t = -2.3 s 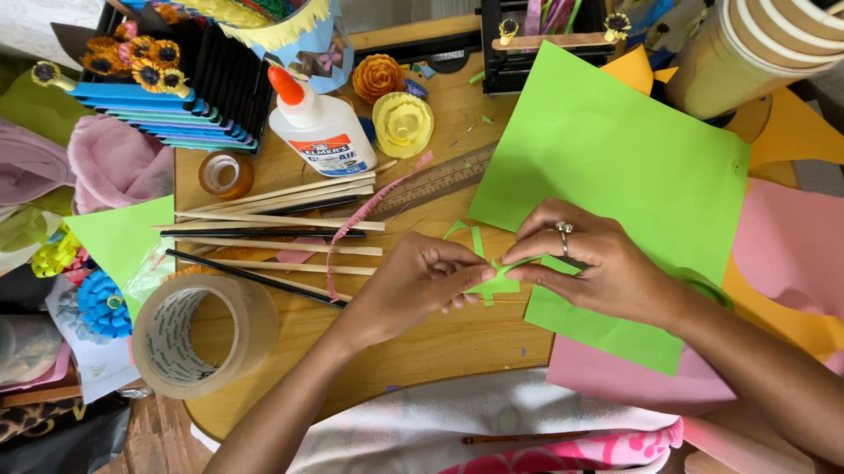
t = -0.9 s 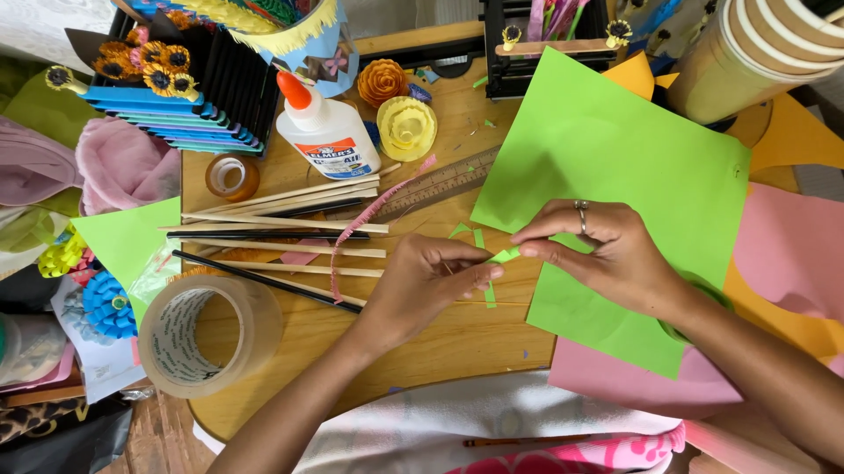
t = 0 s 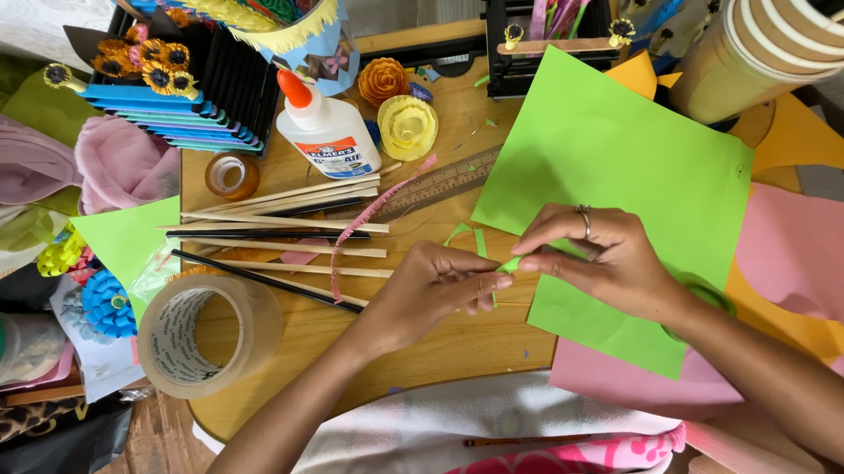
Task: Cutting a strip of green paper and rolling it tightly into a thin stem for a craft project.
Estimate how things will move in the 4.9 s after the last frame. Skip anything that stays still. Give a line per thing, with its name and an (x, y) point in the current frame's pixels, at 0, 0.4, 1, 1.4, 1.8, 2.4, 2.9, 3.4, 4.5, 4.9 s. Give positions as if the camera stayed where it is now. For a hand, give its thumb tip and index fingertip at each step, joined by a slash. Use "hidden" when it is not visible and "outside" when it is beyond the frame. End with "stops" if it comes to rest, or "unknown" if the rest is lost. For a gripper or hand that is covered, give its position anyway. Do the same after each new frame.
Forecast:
small green paper piece: (510, 265) (518, 255) (501, 258) (499, 261) (500, 245) (506, 245) (511, 228) (508, 225) (521, 276) (497, 219)
left hand: (499, 286)/(514, 280) (501, 279)/(514, 271) (505, 274)/(510, 258) (500, 267)/(502, 242) (488, 256)/(492, 224) (505, 270)/(507, 242) (490, 263)/(480, 175) (475, 249)/(437, 162) (501, 304)/(542, 255) (496, 265)/(492, 188)
right hand: (523, 267)/(514, 254) (535, 242)/(532, 242) (534, 242)/(512, 222) (512, 271)/(504, 189) (519, 260)/(512, 234) (533, 238)/(533, 237) (550, 213)/(555, 220) (556, 205)/(556, 219) (533, 239)/(530, 220) (526, 270)/(532, 270)

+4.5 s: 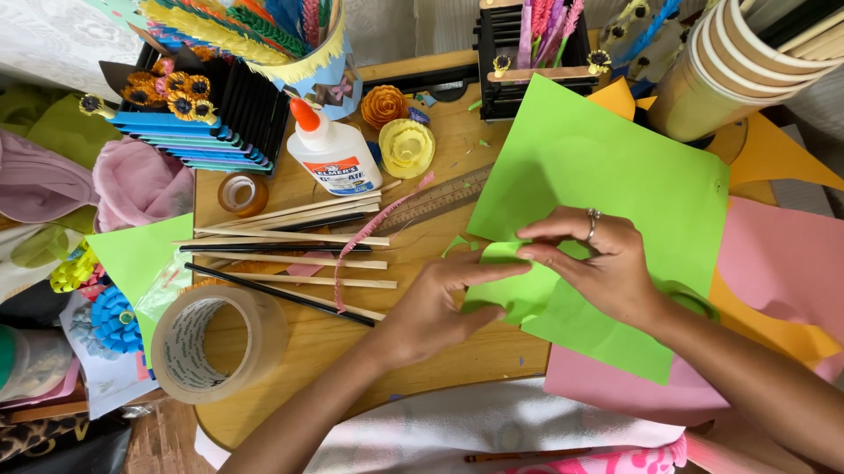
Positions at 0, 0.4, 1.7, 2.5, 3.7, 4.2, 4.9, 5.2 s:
small green paper piece: (512, 283) (489, 231) (478, 209) (502, 246) (473, 270) (482, 272) (509, 266) (542, 297)
green-handled scissors: (636, 290) (636, 290) (636, 290) (636, 290) (635, 293) (626, 400) (644, 408) (648, 333)
left hand: (494, 310)/(530, 262) (488, 272)/(482, 201) (456, 234)/(457, 206) (487, 278)/(495, 228) (474, 268)/(499, 258) (482, 272)/(487, 230) (465, 271)/(462, 278) (494, 306)/(490, 310)
right hand: (522, 248)/(518, 231) (517, 279)/(523, 279) (540, 229)/(531, 234) (557, 217)/(540, 191) (691, 320)/(694, 292) (642, 438)/(610, 432) outside/(558, 409) (512, 344)/(541, 341)

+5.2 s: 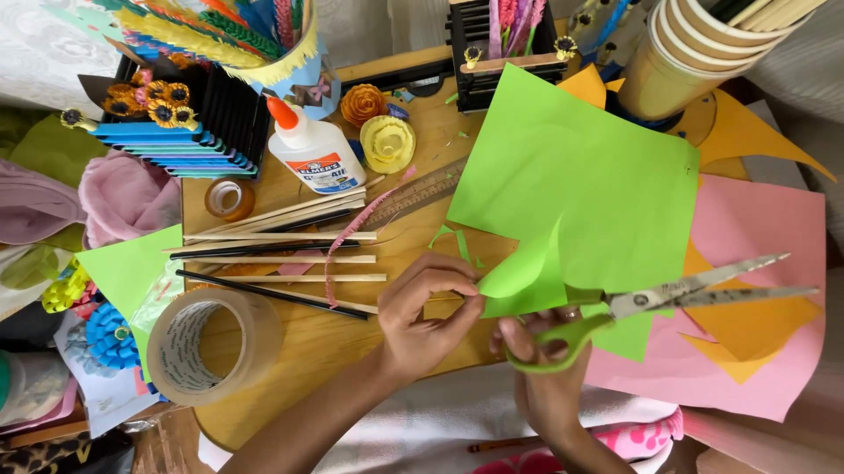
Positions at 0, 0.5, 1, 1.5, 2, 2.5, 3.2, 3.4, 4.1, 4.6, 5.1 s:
small green paper piece: (525, 274) (530, 274) (506, 275) (487, 256) (501, 271) (511, 265) (510, 265) (509, 265) (518, 284) (517, 281) (506, 248)
green-handled scissors: (630, 304) (690, 274) (677, 260) (543, 383) (553, 356) (559, 354) (555, 351) (554, 347) (564, 339) (561, 329) (623, 345)
left hand: (481, 286)/(476, 290) (486, 278)/(461, 266) (512, 313)/(521, 249) (501, 302)/(495, 226) (491, 294)/(512, 254) (482, 307)/(521, 246) (502, 305)/(517, 246) (502, 305)/(517, 246) (514, 321)/(535, 265) (515, 318)/(536, 260) (489, 295)/(506, 222)
right hand: (502, 325)/(530, 321) (571, 295)/(597, 281) (577, 297)/(573, 267) (536, 450)/(518, 391) (559, 427)/(530, 383) (565, 419)/(530, 385) (567, 385)/(542, 357) (565, 379)/(539, 356) (553, 409)/(534, 366) (546, 388)/(538, 346) (624, 408)/(634, 381)

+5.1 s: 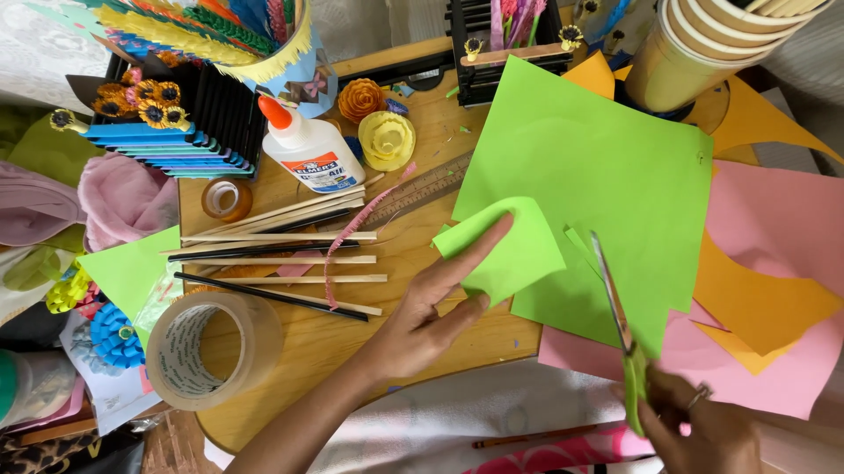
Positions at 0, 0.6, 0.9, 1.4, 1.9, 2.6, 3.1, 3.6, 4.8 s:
small green paper piece: (505, 250) (500, 240) (490, 232) (468, 255) (456, 196) (437, 190) (444, 229) (466, 243) (477, 256)
green-handled scissors: (628, 342) (585, 278) (581, 289) stops
left hand: (488, 298)/(504, 223) (487, 297)/(499, 212) (486, 290)/(489, 202) (461, 239)/(461, 202) (430, 219)/(430, 206) (440, 218)/(429, 221) (448, 227)/(429, 180) (451, 238)/(456, 214) (461, 234)/(473, 224)
right hand: (629, 407)/(639, 379) (637, 315)/(643, 298) (571, 233)/(559, 178) (491, 234)/(473, 225) (500, 218)/(533, 137) (452, 227)/(449, 197) (478, 207)/(457, 197) (474, 237)/(453, 213) (477, 217)/(465, 214)

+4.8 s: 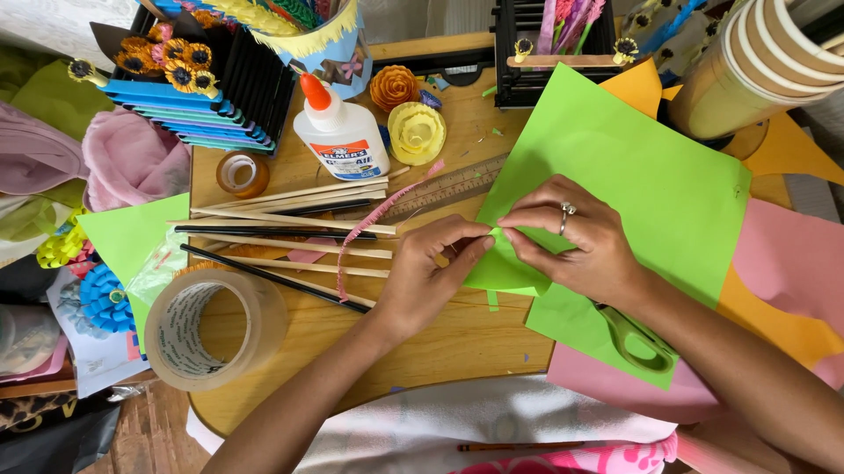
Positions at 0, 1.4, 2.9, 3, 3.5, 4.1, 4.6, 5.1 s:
left hand: (486, 241)/(500, 232) (492, 251)/(501, 245) (491, 254)/(503, 245) (492, 256)/(505, 244) (494, 255)/(506, 250) (492, 254)/(506, 247) (495, 253)/(509, 249) (494, 256)/(502, 247)
right hand: (507, 226)/(497, 222) (513, 242)/(502, 252) (505, 243)/(496, 242) (508, 246)/(499, 241) (511, 253)/(497, 244) (512, 242)/(503, 252) (511, 243)/(503, 243) (520, 240)/(515, 253)

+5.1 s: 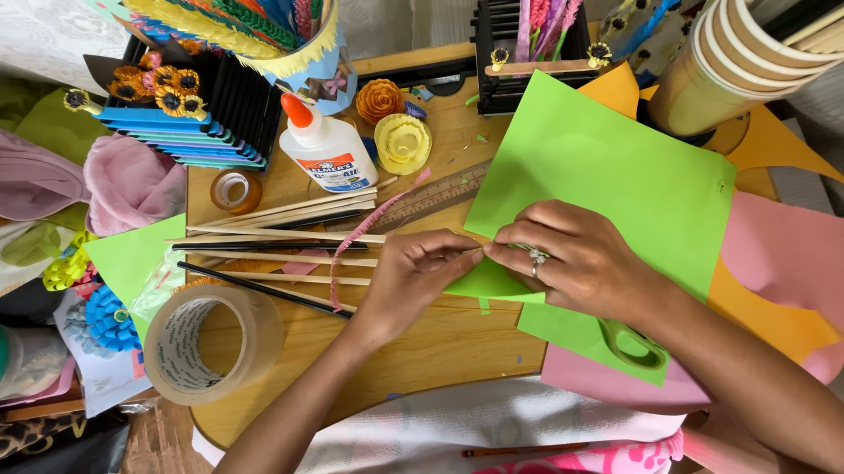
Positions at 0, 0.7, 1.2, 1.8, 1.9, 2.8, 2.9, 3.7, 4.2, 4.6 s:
left hand: (480, 259)/(488, 250) (477, 269)/(497, 248) (473, 248)/(485, 243) (473, 246)/(481, 245) (470, 244)/(481, 240) (478, 252)/(484, 254) stops
right hand: (504, 242)/(499, 255) (502, 243)/(496, 245) (498, 238)/(485, 246) (497, 237)/(486, 239) (498, 233)/(483, 236) (500, 248)/(501, 259) (500, 245)/(505, 260) (499, 247)/(483, 253) (502, 245)/(495, 257) (501, 246)/(489, 248)

